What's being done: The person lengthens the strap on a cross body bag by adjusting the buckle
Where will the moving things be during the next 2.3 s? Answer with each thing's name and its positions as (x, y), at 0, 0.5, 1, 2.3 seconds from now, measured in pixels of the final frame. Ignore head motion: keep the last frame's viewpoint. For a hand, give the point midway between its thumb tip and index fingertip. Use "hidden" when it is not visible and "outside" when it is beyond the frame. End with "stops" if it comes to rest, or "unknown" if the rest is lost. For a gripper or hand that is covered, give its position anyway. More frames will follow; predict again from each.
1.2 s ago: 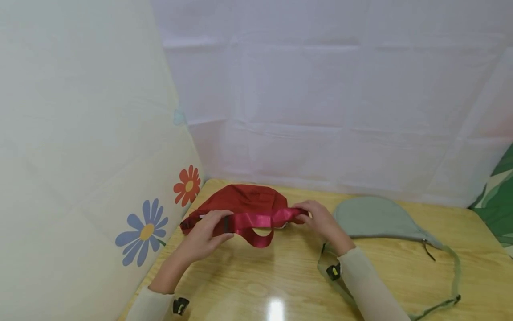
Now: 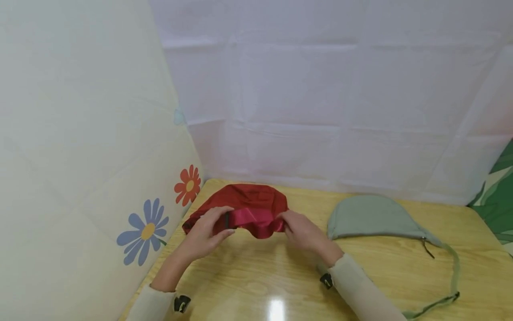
left hand: (218, 219) (215, 220) (215, 220) (199, 213)
right hand: (262, 222) (267, 216) (274, 215) (296, 206)

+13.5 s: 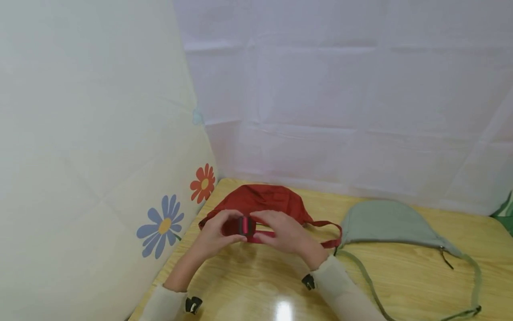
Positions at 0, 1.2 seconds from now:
left hand: (228, 226) (201, 204)
right hand: (237, 224) (228, 262)

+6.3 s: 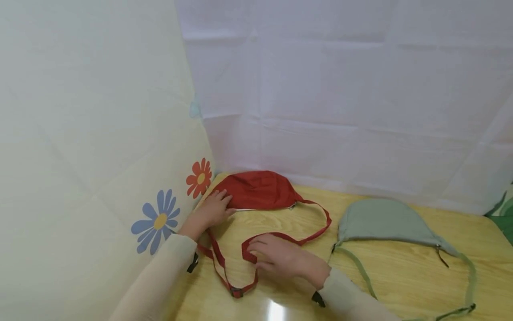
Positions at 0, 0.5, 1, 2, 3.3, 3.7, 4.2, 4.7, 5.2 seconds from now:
left hand: (218, 202) (240, 222) (245, 248) (252, 283) (299, 235) (319, 232) (338, 235) (346, 240) (357, 248)
right hand: (236, 256) (261, 235) (272, 237) (287, 235) (324, 220) (349, 224) (375, 231) (393, 236) (410, 244)

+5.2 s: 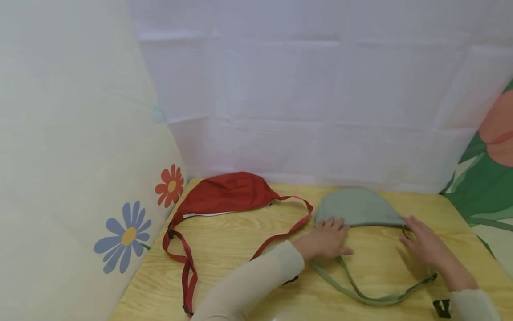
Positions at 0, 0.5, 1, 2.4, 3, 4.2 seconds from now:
sage green cross body bag: (357, 209) (357, 207) (362, 207) (367, 208) stops
right hand: (380, 226) (384, 229) (392, 239) (409, 285) (413, 275) (397, 236)

